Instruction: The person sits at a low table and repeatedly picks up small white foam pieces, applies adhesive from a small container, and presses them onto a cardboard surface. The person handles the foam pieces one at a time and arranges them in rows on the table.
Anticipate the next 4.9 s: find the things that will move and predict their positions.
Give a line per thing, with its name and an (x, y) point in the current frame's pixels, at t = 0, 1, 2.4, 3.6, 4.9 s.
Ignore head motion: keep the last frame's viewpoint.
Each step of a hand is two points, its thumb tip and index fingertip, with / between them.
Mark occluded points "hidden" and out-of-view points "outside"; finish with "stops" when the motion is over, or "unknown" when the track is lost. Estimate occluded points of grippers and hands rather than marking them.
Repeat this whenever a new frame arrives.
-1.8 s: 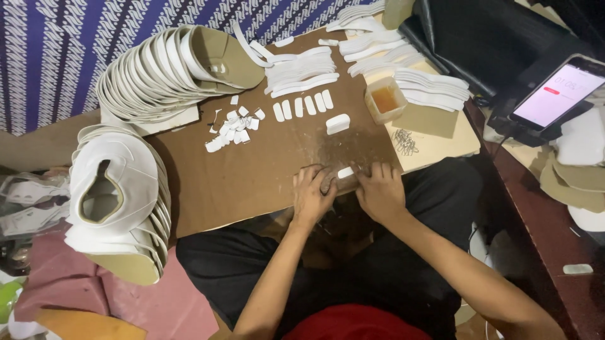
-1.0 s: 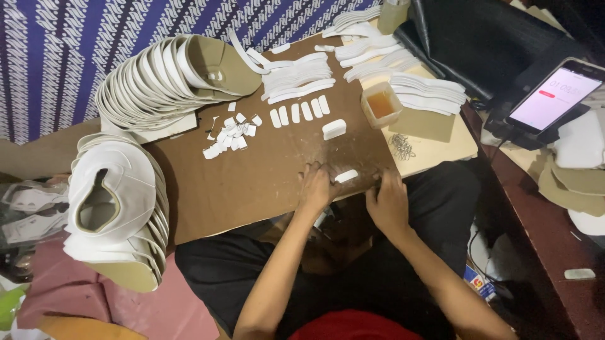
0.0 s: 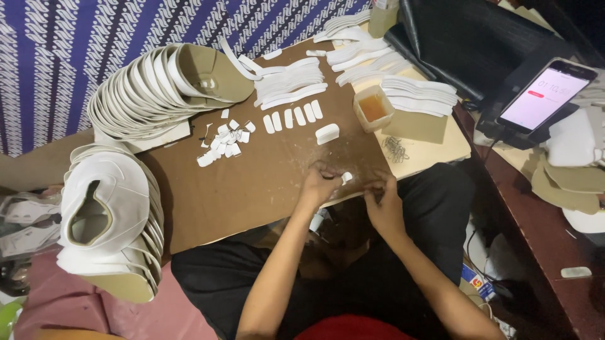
small white oblong foam piece: (346, 178) (331, 113) (326, 107) stops
left hand: (341, 181)/(336, 175) (315, 169)/(309, 165) (315, 202)/(307, 191) (288, 154)/(287, 149) (323, 148)/(320, 141)
right hand: (368, 191)/(376, 172) (336, 117)/(349, 97) (336, 69)/(336, 64) (386, 122)/(392, 119) (385, 129)/(393, 124)

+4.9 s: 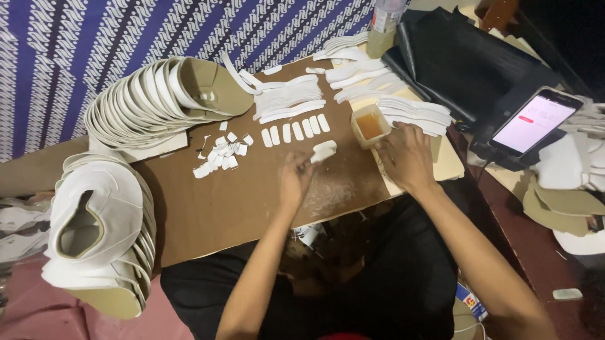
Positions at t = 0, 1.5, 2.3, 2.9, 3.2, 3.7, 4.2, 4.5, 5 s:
small white oblong foam piece: (321, 155) (330, 193) (327, 195) (327, 194) (328, 194) (328, 192) (333, 190) (335, 185) (335, 169)
left hand: (318, 164)/(315, 156) (326, 201)/(322, 198) (324, 209)/(311, 195) (320, 211)/(309, 191) (322, 205)/(314, 201) (324, 201)/(316, 199) (322, 191)/(320, 193) (332, 182)/(328, 177) (328, 179)/(324, 173)
right hand: (379, 147)/(387, 143) (342, 207)/(343, 194) (332, 214)/(335, 203) (337, 214)/(334, 204) (338, 210)/(337, 200) (343, 210)/(349, 203) (361, 200)/(364, 200) (355, 191)/(362, 186) (346, 166)/(357, 159)

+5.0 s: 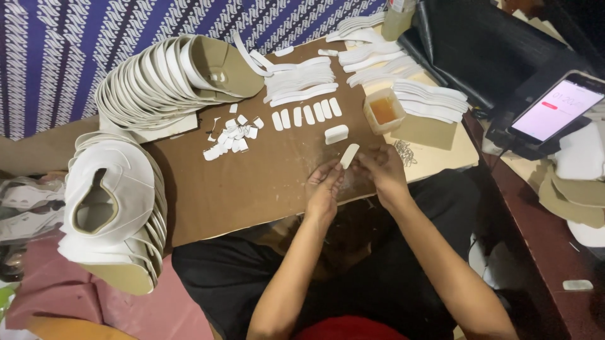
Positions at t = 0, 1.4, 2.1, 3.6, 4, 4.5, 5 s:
small white oblong foam piece: (349, 156) (345, 104) stops
small white oblong foam piece: hidden hidden hidden hidden (336, 130) (345, 172) (342, 175)
left hand: (341, 166)/(337, 160) (318, 192)/(312, 167) (321, 146)/(312, 135) (333, 137)/(329, 132) (334, 134)/(329, 130) (343, 177)/(338, 170) (342, 181)/(336, 175)
right hand: (361, 152)/(372, 146) (348, 99)/(354, 85) (376, 100)/(380, 95) (377, 118)/(391, 113) (399, 119)/(407, 121) (375, 169)/(372, 162) (361, 191)/(355, 178)

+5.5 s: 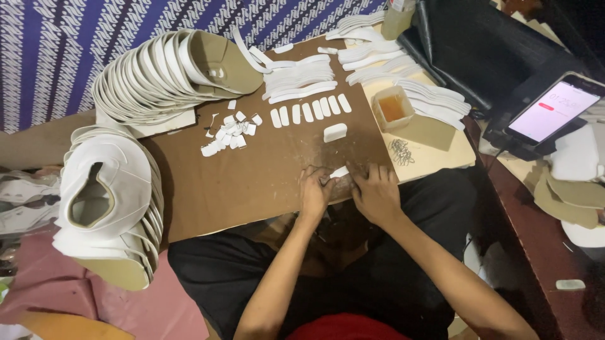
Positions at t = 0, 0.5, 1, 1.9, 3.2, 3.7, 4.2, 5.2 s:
small white oblong foam piece: (338, 173) (341, 171) (341, 172) (341, 171) (350, 154) (342, 133) (354, 94) (359, 96)
left hand: (339, 179)/(333, 174) (337, 190)/(323, 174) (335, 191)/(323, 173) (336, 177)/(330, 171) (342, 163)/(340, 160) (340, 153)/(337, 149) (314, 161)/(316, 168) (316, 163)/(318, 159)
right hand: (352, 186)/(353, 175) (348, 191)/(347, 183) (342, 199)/(339, 187) (352, 193)/(357, 185) (362, 151)/(374, 140) (347, 133)/(362, 112) (358, 86)/(363, 67) (356, 91)/(360, 73)

